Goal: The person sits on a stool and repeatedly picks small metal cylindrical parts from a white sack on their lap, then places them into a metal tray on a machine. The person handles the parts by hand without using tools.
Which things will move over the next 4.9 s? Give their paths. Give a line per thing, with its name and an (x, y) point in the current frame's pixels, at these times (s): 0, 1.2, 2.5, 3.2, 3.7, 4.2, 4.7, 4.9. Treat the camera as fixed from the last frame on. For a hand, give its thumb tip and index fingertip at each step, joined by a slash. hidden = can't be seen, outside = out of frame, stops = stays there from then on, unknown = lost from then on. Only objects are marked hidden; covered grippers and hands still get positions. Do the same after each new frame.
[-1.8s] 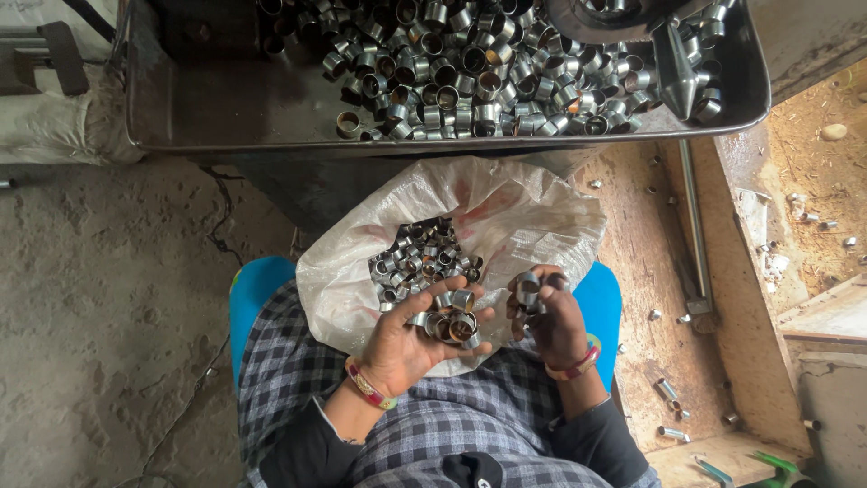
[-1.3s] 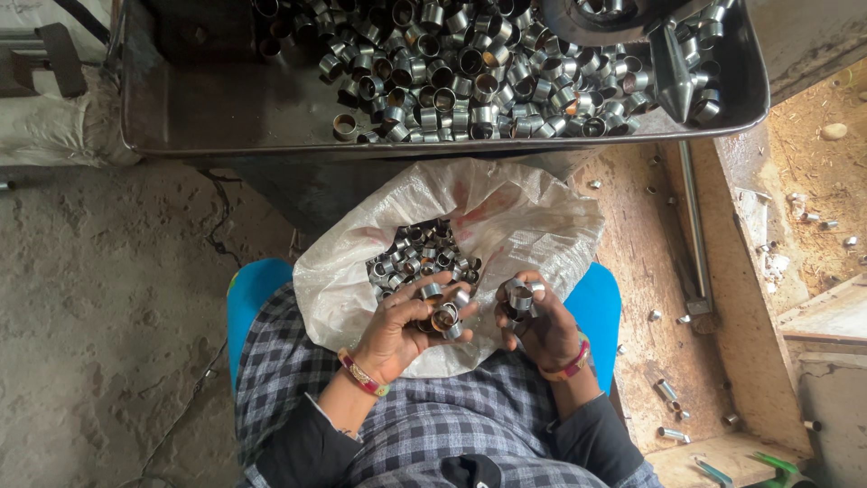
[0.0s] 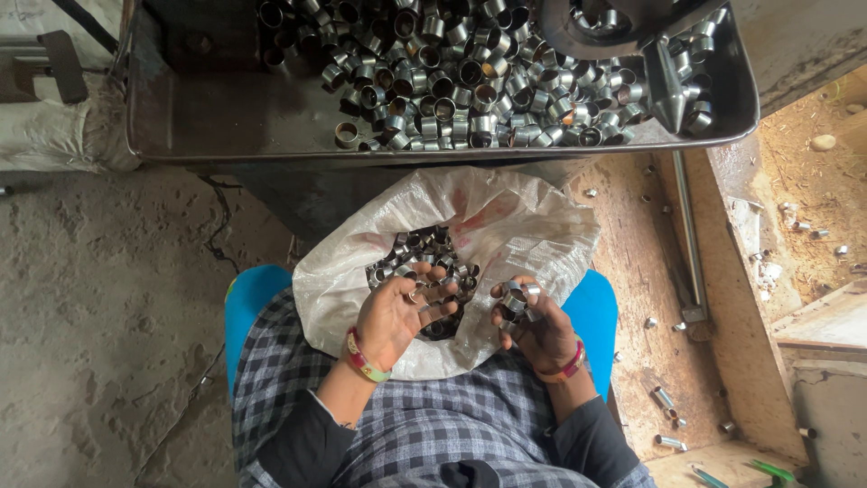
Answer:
handful of metal rings: (516, 301) (458, 296) (466, 296) (494, 279) (491, 280) stops
handful of metal rings: hidden hidden hidden hidden (372, 96) (317, 81) (390, 171) (411, 220)
left hand: (406, 280)/(425, 270) (427, 282)/(453, 281) (467, 308)/(461, 295) (431, 263)/(425, 244) (424, 150)/(391, 93) (319, 66)/(314, 42) (384, 184)/(398, 143) (398, 236)/(421, 194)
right hand: (534, 295)/(511, 284) (475, 289)/(470, 272) (490, 272)/(473, 273) (508, 267)/(494, 255) (518, 256)/(486, 256) (507, 254)/(473, 257) stops

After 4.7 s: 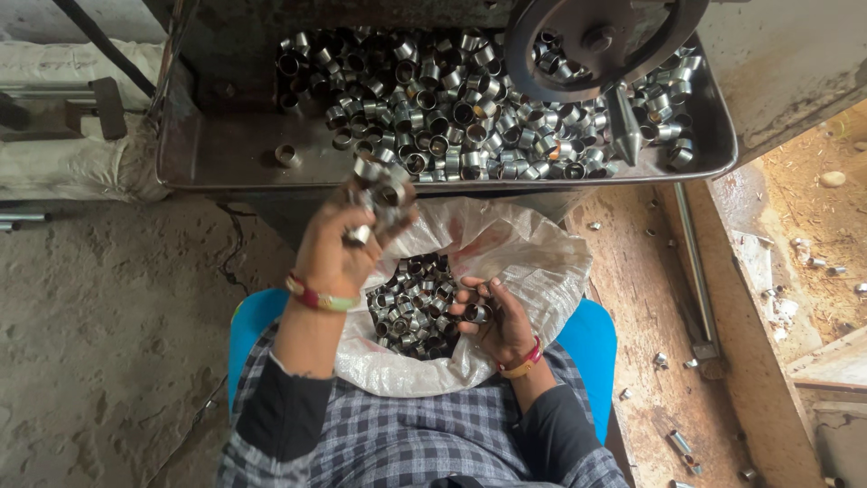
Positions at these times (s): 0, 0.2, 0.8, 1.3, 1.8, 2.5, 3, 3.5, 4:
handful of metal rings: (478, 310) (482, 310) (470, 314) (457, 319) (453, 321) (459, 318) (471, 299) stops
handful of metal rings: (377, 197) (395, 240) (416, 296) hidden hidden hidden hidden hidden hidden
handful of metal rings: hidden hidden hidden hidden (339, 111) (342, 124) (404, 293) (431, 321) hidden
left hand: (370, 207)/(384, 173) (383, 254)/(405, 217) (408, 305)/(417, 276) (364, 162)/(340, 136) (367, 156)/(352, 107) (328, 122)/(339, 97) (378, 273)/(403, 264) (442, 313)/(445, 309) (417, 309)/(423, 294)
right hand: (496, 279)/(466, 282) (500, 279)/(469, 280) (488, 284)/(460, 286) (477, 287)/(448, 286) (471, 291)/(443, 291) (471, 293)/(448, 291) (476, 296)/(469, 280) (472, 307)/(466, 283) (477, 296)/(467, 281)

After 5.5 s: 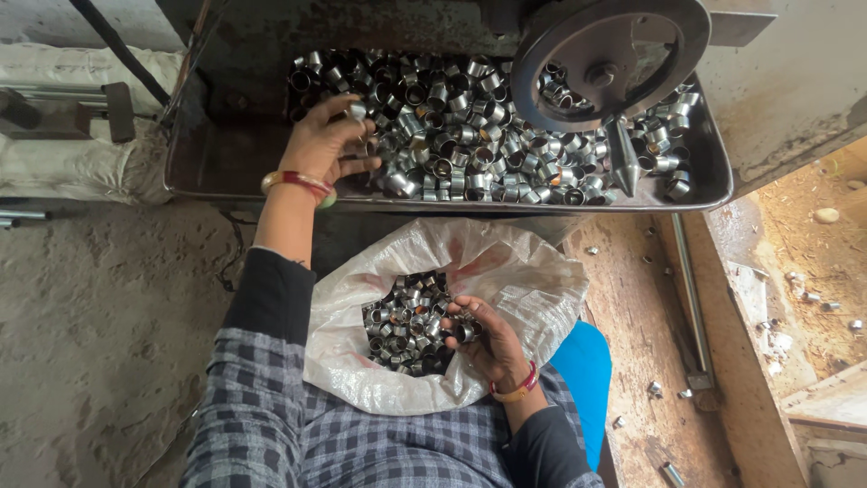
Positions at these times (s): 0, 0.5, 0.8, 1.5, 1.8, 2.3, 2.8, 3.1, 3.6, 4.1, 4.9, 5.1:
handful of metal rings: (463, 328) (476, 315) (464, 318) (456, 322) (461, 319) (455, 324) (452, 324) (453, 325) (477, 311) (499, 309) (469, 314) (468, 314)
handful of metal rings: (358, 131) (424, 305) (425, 340) (420, 340) (419, 331) hidden hidden hidden hidden hidden hidden hidden
handful of metal rings: hidden hidden hidden hidden hidden (373, 170) (379, 161) (377, 167) (409, 322) (417, 330) hidden hidden
left hand: (363, 125)/(362, 98) (398, 272)/(421, 255) (419, 316)/(433, 311) (417, 316)/(427, 312) (435, 332)/(422, 310) (408, 197)/(376, 154) (393, 169)/(388, 138) (357, 188)/(370, 146) (397, 304)/(416, 293) (435, 327)/(435, 308) (424, 167)/(404, 114) (404, 182)/(399, 138)
right hand: (475, 304)/(461, 301) (477, 309)/(469, 291) (472, 328)/(461, 296) (465, 332)/(454, 300) (467, 332)/(455, 299) (459, 323)/(449, 302) (454, 325)/(443, 303) (456, 325)/(446, 302) (481, 304)/(472, 282) (511, 297)/(495, 283) (475, 297)/(464, 292) (473, 297)/(461, 292)

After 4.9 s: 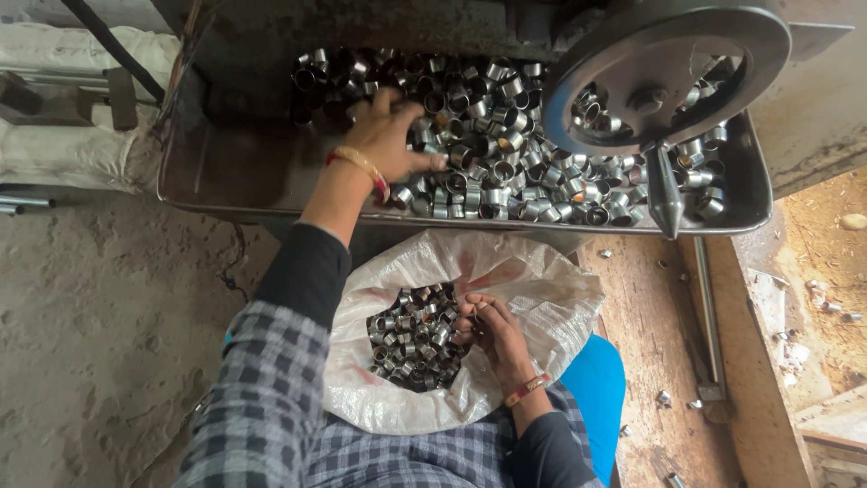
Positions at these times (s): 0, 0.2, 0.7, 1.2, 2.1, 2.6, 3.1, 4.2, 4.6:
handful of metal rings: (410, 140) (405, 152) (364, 135) (428, 270) (410, 316) hidden hidden hidden hidden
handful of metal rings: hidden hidden hidden hidden hidden hidden (370, 139) (359, 141) (409, 247)
left hand: (434, 167)/(413, 108) (413, 183)/(408, 135) (355, 131)/(359, 120) (407, 265)/(422, 253) (414, 347)/(416, 326) (449, 335)/(432, 297) (417, 173)/(380, 114) (358, 150)/(371, 120) (396, 253)/(426, 216)
right hand: (483, 304)/(471, 298) (481, 304)/(468, 298) (480, 303)/(468, 299) (487, 300)/(470, 300) (484, 306)/(472, 304) (475, 308)/(460, 307) stops

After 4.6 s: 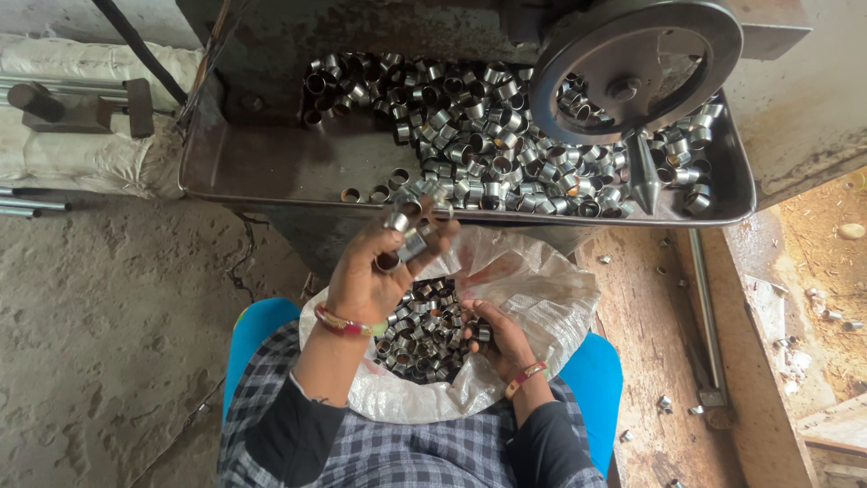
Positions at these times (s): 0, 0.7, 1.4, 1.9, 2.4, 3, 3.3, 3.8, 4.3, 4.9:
handful of metal rings: (410, 230) (437, 278) (436, 291) (442, 289) (419, 308) hidden hidden hidden hidden hidden
handful of metal rings: hidden hidden hidden hidden hidden hidden hidden hidden (406, 186) (413, 245)
left hand: (398, 235)/(427, 203) (409, 269)/(447, 262) (417, 289)/(445, 274) (418, 324)/(453, 279) (407, 335)/(423, 316) (470, 315)/(466, 310) (554, 356)/(552, 341) (450, 190)/(440, 164) (405, 198)/(406, 175) (402, 238)/(423, 219)

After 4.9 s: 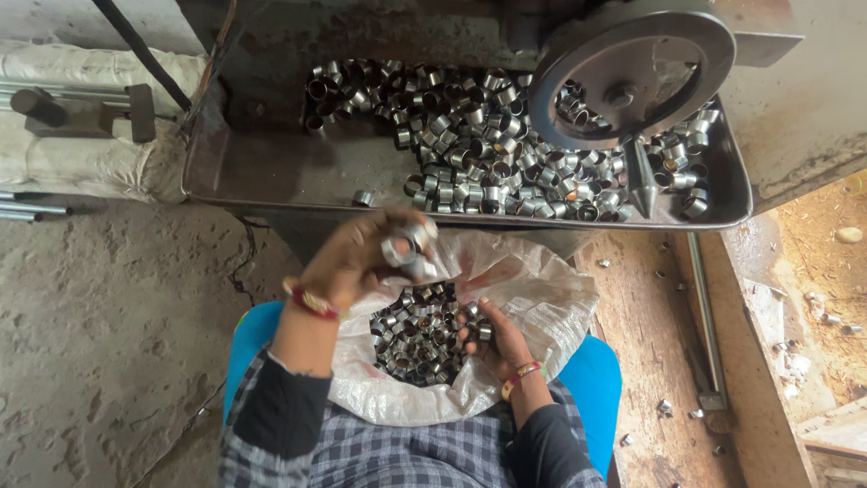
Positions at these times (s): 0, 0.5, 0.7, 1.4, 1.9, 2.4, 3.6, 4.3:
handful of metal rings: (478, 324) (481, 325) (474, 329) (463, 345) (465, 335) (468, 335) (471, 331) (476, 331)
handful of metal rings: (410, 248) (419, 329) (425, 325) hidden hidden hidden hidden hidden
handful of metal rings: hidden hidden hidden hidden (424, 184) (434, 180) (417, 304) hidden
left hand: (400, 241)/(420, 223) (418, 332)/(431, 318) (414, 327)/(422, 307) (441, 319)/(447, 315) (390, 189)/(349, 168) (447, 208)/(427, 173) (399, 295)/(416, 275) (467, 229)/(468, 211)
right hand: (484, 300)/(465, 311) (487, 300)/(465, 309) (481, 305)/(458, 309) (457, 329)/(447, 324) (466, 315)/(451, 314) (471, 313)/(454, 311) (476, 308)/(459, 310) (479, 307)/(463, 310)

